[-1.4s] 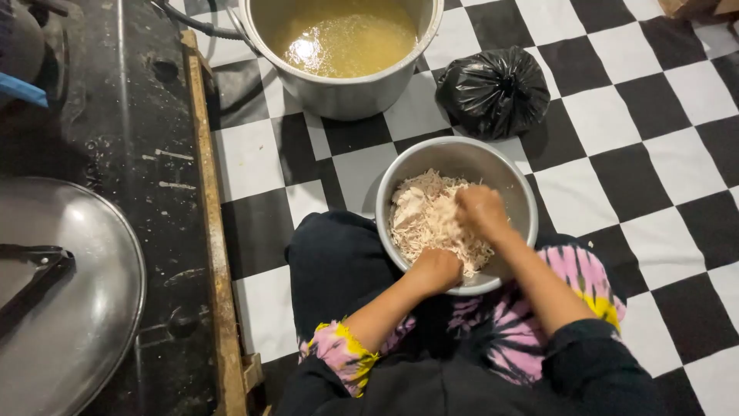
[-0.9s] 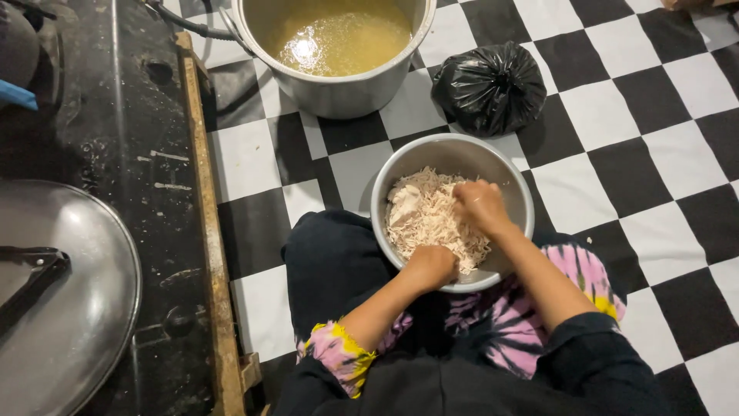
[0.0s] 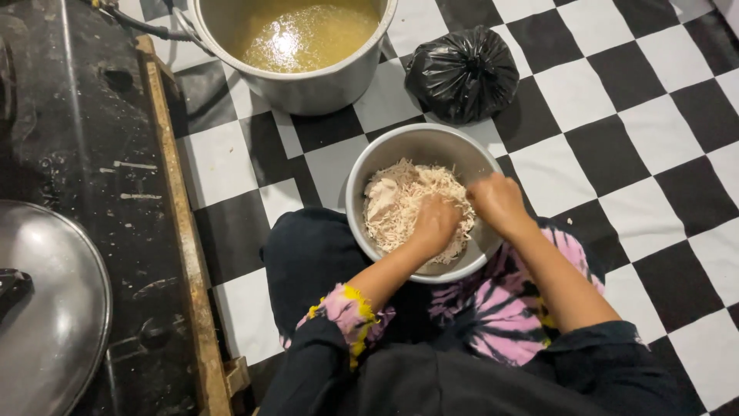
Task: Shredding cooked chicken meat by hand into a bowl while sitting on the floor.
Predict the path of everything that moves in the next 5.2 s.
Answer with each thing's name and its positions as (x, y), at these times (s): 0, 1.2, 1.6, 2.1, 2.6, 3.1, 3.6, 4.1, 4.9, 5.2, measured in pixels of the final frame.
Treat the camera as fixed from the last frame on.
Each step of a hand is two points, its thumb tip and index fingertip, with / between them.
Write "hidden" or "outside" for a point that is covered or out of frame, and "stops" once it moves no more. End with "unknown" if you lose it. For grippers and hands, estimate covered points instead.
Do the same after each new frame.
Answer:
left hand: (451, 214)/(454, 217) (424, 222)/(427, 196) (419, 237)/(414, 226) (417, 239)/(416, 237) (413, 236)/(411, 235) (411, 234)/(410, 234) (412, 237)/(409, 234) (413, 234)/(414, 233) (405, 165)/(408, 156) (435, 180)/(435, 160)
right hand: (477, 197)/(476, 199) (475, 202)/(474, 193) (431, 221)/(434, 222) (414, 190)/(413, 175) (425, 177)/(432, 173) (421, 186)/(430, 175) (454, 181)/(448, 169) (428, 177)/(430, 170) (440, 179)/(446, 176) (439, 185)/(438, 168)

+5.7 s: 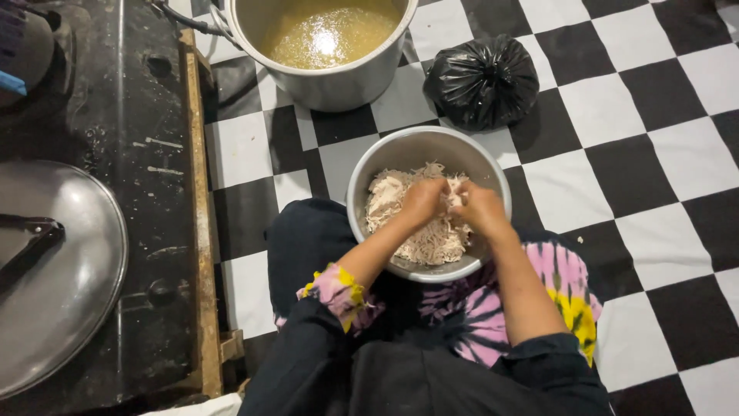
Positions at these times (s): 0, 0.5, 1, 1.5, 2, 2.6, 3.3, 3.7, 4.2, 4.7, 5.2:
shredded chicken: (427, 222) (430, 224) (429, 226) (434, 220) (435, 222) (433, 215) (431, 223) (430, 210) (421, 215) (425, 225) (424, 204)
left hand: (440, 205)/(445, 193) (439, 189)/(452, 172) (415, 193)/(428, 174) (444, 225)/(447, 205) (431, 204)/(430, 200) (439, 231)/(445, 227) (417, 235)/(421, 211) (428, 253)/(443, 238) (423, 246)/(430, 246) (428, 204)/(427, 188) (428, 253)/(433, 246)
right hand: (455, 212)/(459, 196) (468, 202)/(468, 193) (461, 204)/(462, 203) (468, 202)/(464, 194) (461, 214)/(467, 209) (492, 204)/(488, 195) (448, 232)/(447, 223) (466, 231)/(462, 224) (426, 180)/(428, 175) (437, 198)/(443, 189) (453, 229)/(457, 221)

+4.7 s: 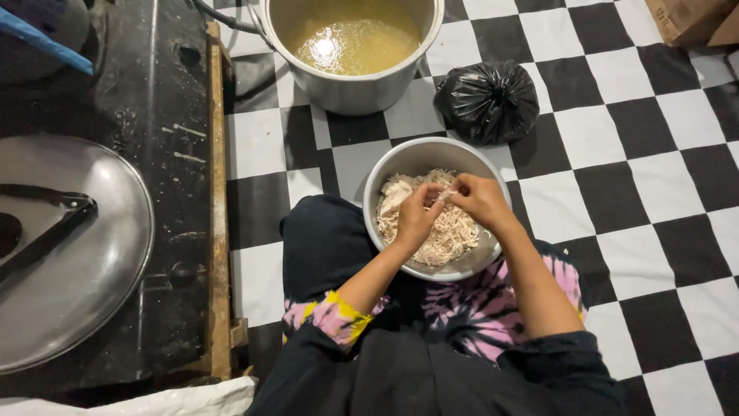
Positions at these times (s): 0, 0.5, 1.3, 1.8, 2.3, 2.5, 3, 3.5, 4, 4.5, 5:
chunk of cooked chicken: (395, 195) (395, 195) (395, 195) (395, 195) (395, 195) (395, 195) (395, 195) (395, 195) (395, 194) (439, 187) (492, 216)
shredded chicken: (436, 225) (430, 206) (421, 209) (420, 208) (420, 207) (426, 215) (430, 220) (430, 220) (432, 207) (410, 212) (433, 212)
left hand: (442, 205)/(442, 189) (433, 252)/(439, 246) (435, 249)/(434, 249) (436, 249)/(432, 249) (432, 233)/(435, 217) (432, 213)/(420, 191) (438, 222)/(426, 189) (425, 221)/(416, 191) (432, 245)/(433, 244) (427, 234)/(425, 239) (416, 170)/(414, 174)
right hand: (449, 200)/(453, 193) (455, 233)/(457, 225) (444, 178)/(446, 180) (439, 188)/(450, 185) (435, 193)/(435, 190) (433, 212)/(436, 210) (438, 224)/(443, 217) (469, 216)/(471, 199) (392, 200)/(400, 189) (429, 180)/(433, 166) (486, 213)/(494, 191)

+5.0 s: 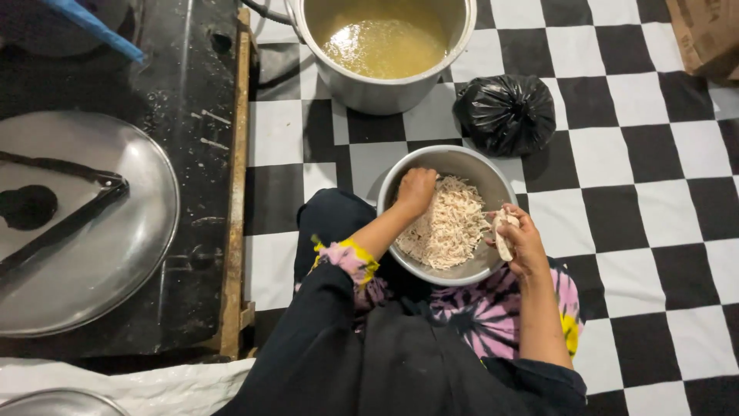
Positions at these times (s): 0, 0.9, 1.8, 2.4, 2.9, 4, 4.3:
chunk of cooked chicken: (505, 232) (473, 217) (445, 213) (467, 223) stops
left hand: (430, 177)/(428, 181) (473, 241)/(461, 201) (446, 226)/(441, 194) (466, 228)/(457, 210) (473, 238)/(460, 212) (458, 231)/(459, 200) (462, 233)/(461, 203)
right hand: (499, 229)/(507, 207) (467, 224)/(483, 205) (500, 229)/(494, 214) (493, 238)/(492, 216) (475, 237)/(485, 220) (464, 228)/(466, 222) (470, 232)/(472, 218)

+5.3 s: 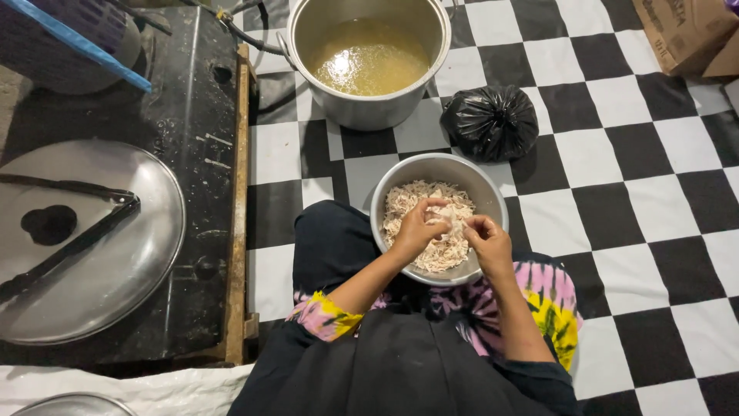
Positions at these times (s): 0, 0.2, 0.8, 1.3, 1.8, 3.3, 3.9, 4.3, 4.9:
left hand: (447, 229)/(444, 199) (449, 232)/(447, 201) (449, 235)/(449, 203) (450, 232)/(450, 208) (449, 234)/(447, 204) (446, 231)/(445, 206) (445, 229)/(442, 203) (449, 227)/(449, 215) (451, 228)/(450, 210)

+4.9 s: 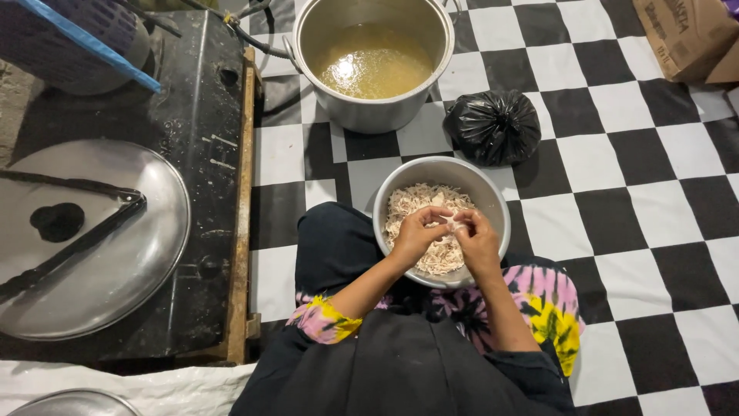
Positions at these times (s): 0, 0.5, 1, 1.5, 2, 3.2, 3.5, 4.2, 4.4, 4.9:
left hand: (451, 231)/(451, 212) (452, 232)/(447, 205) (449, 229)/(444, 202) (447, 232)/(441, 198) (450, 233)/(441, 196) (443, 230)/(436, 191) (443, 224)/(437, 191) (444, 232)/(444, 183) stops
right hand: (459, 231)/(455, 220) (463, 229)/(459, 222) (457, 230)/(456, 223) (457, 232)/(456, 222) (459, 232)/(455, 222) (450, 233)/(448, 223) (446, 229)/(452, 221) (452, 228)/(458, 216) (458, 224)/(463, 213) (467, 226)/(466, 210)

